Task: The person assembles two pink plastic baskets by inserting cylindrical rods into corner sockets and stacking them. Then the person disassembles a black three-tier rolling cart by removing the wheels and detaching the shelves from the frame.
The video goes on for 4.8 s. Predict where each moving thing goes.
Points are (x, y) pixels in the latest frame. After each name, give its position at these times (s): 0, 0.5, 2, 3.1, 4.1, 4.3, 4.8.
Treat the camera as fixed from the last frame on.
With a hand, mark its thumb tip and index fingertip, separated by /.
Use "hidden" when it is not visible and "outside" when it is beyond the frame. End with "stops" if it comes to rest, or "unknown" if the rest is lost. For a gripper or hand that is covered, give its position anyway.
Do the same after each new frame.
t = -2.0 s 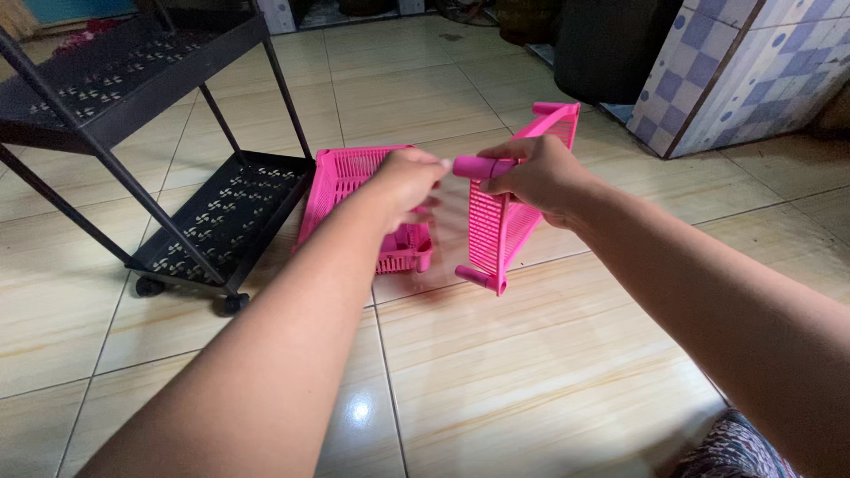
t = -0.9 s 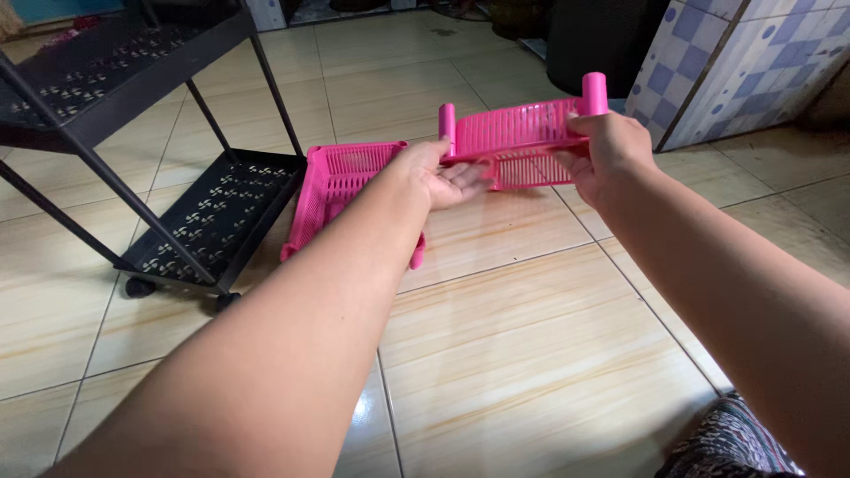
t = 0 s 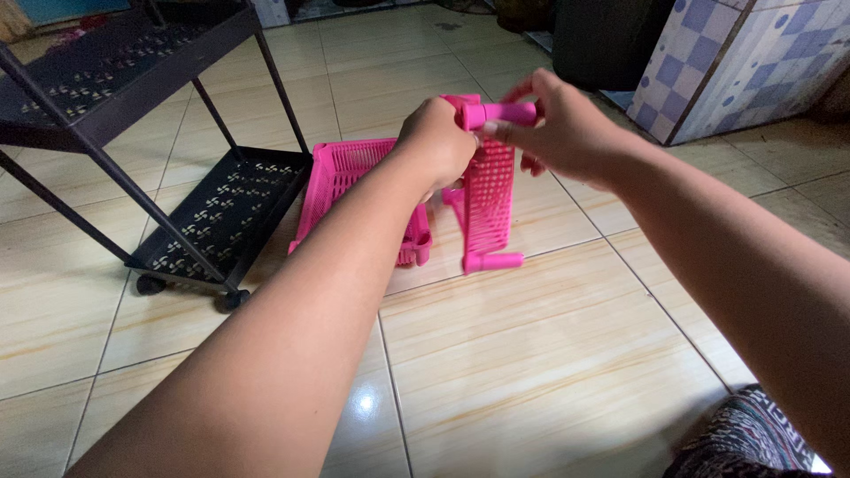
pink basket with legs: (486, 193) (472, 205) (485, 197) (495, 171) (505, 209) (512, 207) (537, 197)
pink slotted basket: (348, 186) (348, 186) (348, 186) (348, 186) (348, 202) (348, 204) (353, 198)
left hand: (479, 136)/(474, 133) (471, 91)/(472, 133) (478, 59)/(475, 99) (535, 186)/(527, 202) (347, 231)/(384, 256) (351, 238)/(371, 249) (360, 248)/(344, 236)
right hand: (487, 133)/(507, 112) (470, 134)/(488, 117) (484, 104)/(486, 72) (517, 168)/(529, 189) (549, 240)/(566, 215) (477, 282)/(465, 259) (524, 252)/(521, 253)

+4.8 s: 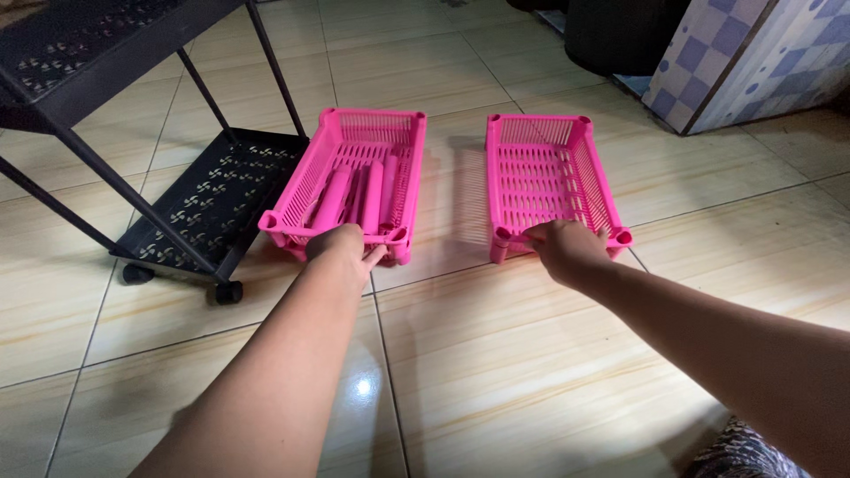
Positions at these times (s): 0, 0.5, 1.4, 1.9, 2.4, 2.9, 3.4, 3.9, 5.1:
pink basket with legs: (547, 183) (575, 234) stops
pink slotted basket: (351, 181) (430, 134) (530, 124) (561, 165) (599, 228) (599, 228) (599, 228) (599, 228) (558, 172)
pink slotted basket: (299, 250) (299, 250) (363, 191) (370, 194) (424, 131) (530, 173) (522, 167) (523, 170) (406, 144)
bunch of pink rods: hidden (344, 223) (366, 197) (372, 200) (419, 144) (475, 181) (498, 165) (487, 186) (564, 174)
left hand: (358, 233)/(342, 220) (440, 201)/(424, 199) (349, 211)/(370, 219) (355, 234)/(367, 229) (394, 192)/(390, 188) (440, 196)/(442, 200) (434, 190)/(436, 196) (424, 192)/(423, 199) (380, 195)/(377, 188)
right hand: (529, 240)/(526, 240) (499, 172)/(477, 205) (589, 172)/(580, 189) (638, 200)/(625, 211) (633, 150)/(666, 124) (481, 217)/(493, 132) (545, 185)/(513, 148) (522, 215)/(507, 171) (622, 208)/(634, 221)

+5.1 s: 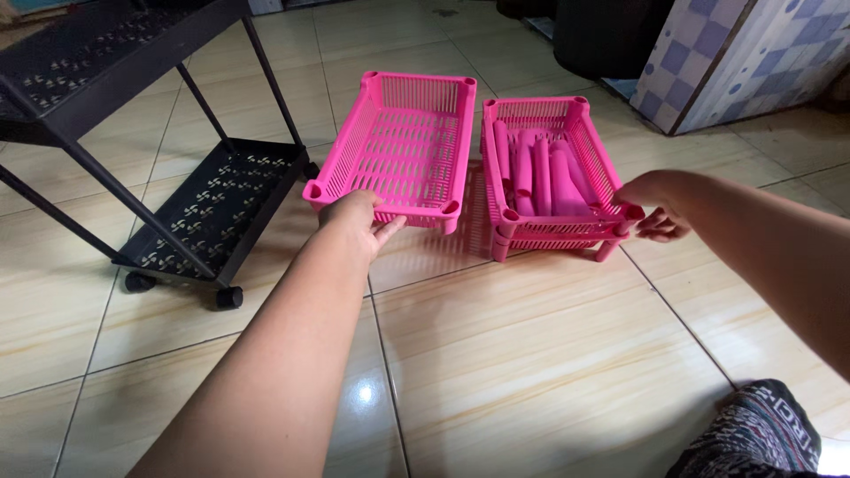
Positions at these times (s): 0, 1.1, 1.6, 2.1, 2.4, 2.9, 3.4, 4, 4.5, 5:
pink slotted basket: (551, 173) (660, 53) (648, 67) (582, 121) (575, 132) (566, 135) (473, 130) stops
pink slotted basket: (401, 149) (536, 144) (548, 165) (553, 223) stops
bunch of pink rods: (558, 175) (657, 59) (650, 67) (591, 118) (583, 134) (483, 140) stops
black rolling cart: (138, 113) (138, 113) (138, 113) (138, 113) (138, 113) (138, 113) (138, 113) (138, 113) (116, 59) (120, 51)
left hand: (377, 198)/(373, 192) (528, 185)/(515, 184) (559, 198)/(537, 209) (480, 210)/(469, 223) (472, 171)/(480, 183) (446, 163)/(451, 174) (257, 140)/(262, 153) (51, 133)/(39, 143) (100, 83)/(77, 84) (74, 57)/(78, 83)
right hand: (616, 208)/(629, 220) (731, 105)/(717, 129) (711, 117)/(697, 140) (627, 172)/(620, 193) (615, 193)/(613, 209) (614, 172)/(648, 191) (474, 133)/(486, 146) (332, 127)/(344, 136) (281, 138)/(293, 148) (258, 143)/(269, 153)

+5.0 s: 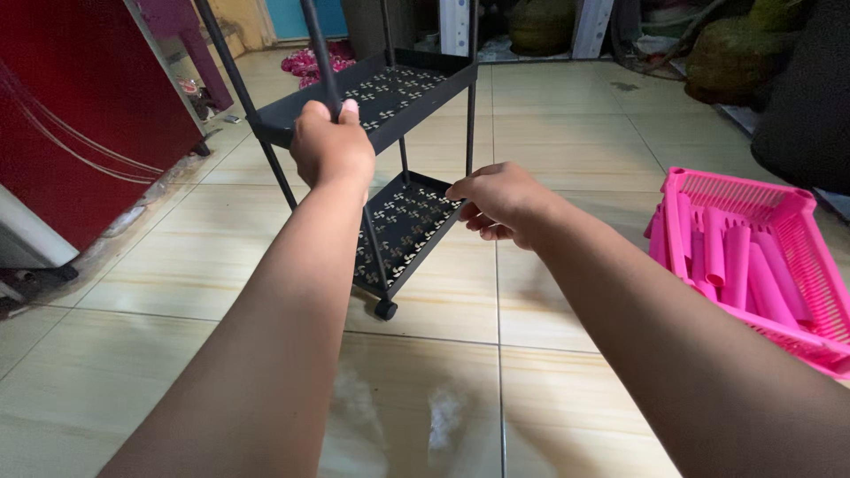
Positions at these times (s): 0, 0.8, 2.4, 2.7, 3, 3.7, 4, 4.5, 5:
black rolling cart: (379, 106) (392, 112) outside outside (321, 29) (353, 55) (356, 50) (362, 22) outside
left hand: (350, 107)/(343, 125) outside outside outside outside outside outside outside outside
right hand: (452, 192)/(454, 202) (497, 200)/(495, 207) outside unknown

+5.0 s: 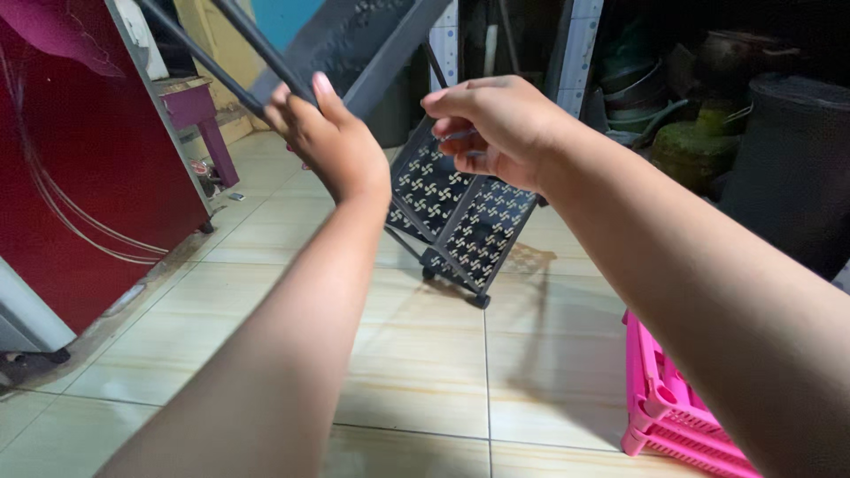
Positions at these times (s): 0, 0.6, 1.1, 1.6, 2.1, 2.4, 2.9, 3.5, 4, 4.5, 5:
black rolling cart: (418, 133) (369, 73) (325, 144) (414, 189) (450, 253) (447, 231) (446, 223) (450, 274) (491, 288) (487, 295) (484, 301)
left hand: (319, 78)/(301, 80) (411, 212)/(388, 193) (442, 252)/(431, 236) (361, 356)/(343, 350) (337, 288)/(321, 290) (415, 237)/(386, 230) (506, 250)/(492, 266) (498, 225)/(487, 251) (469, 289)/(483, 315) (464, 352)/(491, 387) (438, 356)/(430, 363)
right hand: (427, 102)/(431, 115) (283, 79)/(309, 107) (265, 113)/(294, 121) (422, 264)/(430, 252) (478, 399)/(481, 381) (483, 372)/(491, 353) (477, 361)/(478, 340) (504, 285)/(514, 260) (499, 325)/(500, 283) (496, 374)/(489, 332) (472, 404)/(469, 361)

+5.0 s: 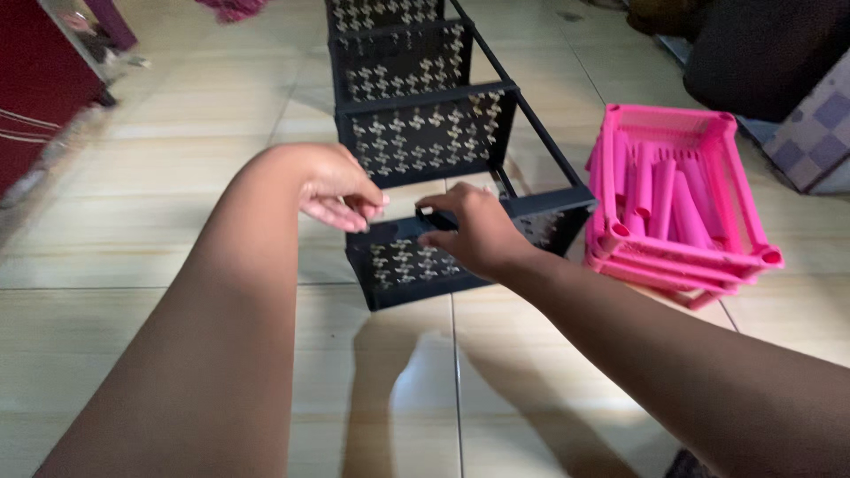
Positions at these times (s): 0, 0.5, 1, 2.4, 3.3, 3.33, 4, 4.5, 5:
small black hook: hidden (422, 228) (422, 228) (422, 228) (423, 223) (423, 223) (428, 232) (490, 307) (520, 361)
left hand: (385, 206)/(378, 215) (412, 252)/(415, 225) (429, 251)/(425, 229) (429, 247)/(427, 220) (417, 256)/(419, 218) (416, 257)/(420, 218) (413, 254)/(421, 219) (411, 253)/(421, 221) (428, 249)/(434, 217)
right hand: (423, 249)/(419, 207) (446, 231)/(444, 260) (488, 216)/(466, 248) (496, 213)/(480, 239) (426, 224)/(420, 214) (426, 223)/(421, 214) (425, 230)/(424, 228) (491, 309)/(490, 323) (530, 363)/(534, 381)

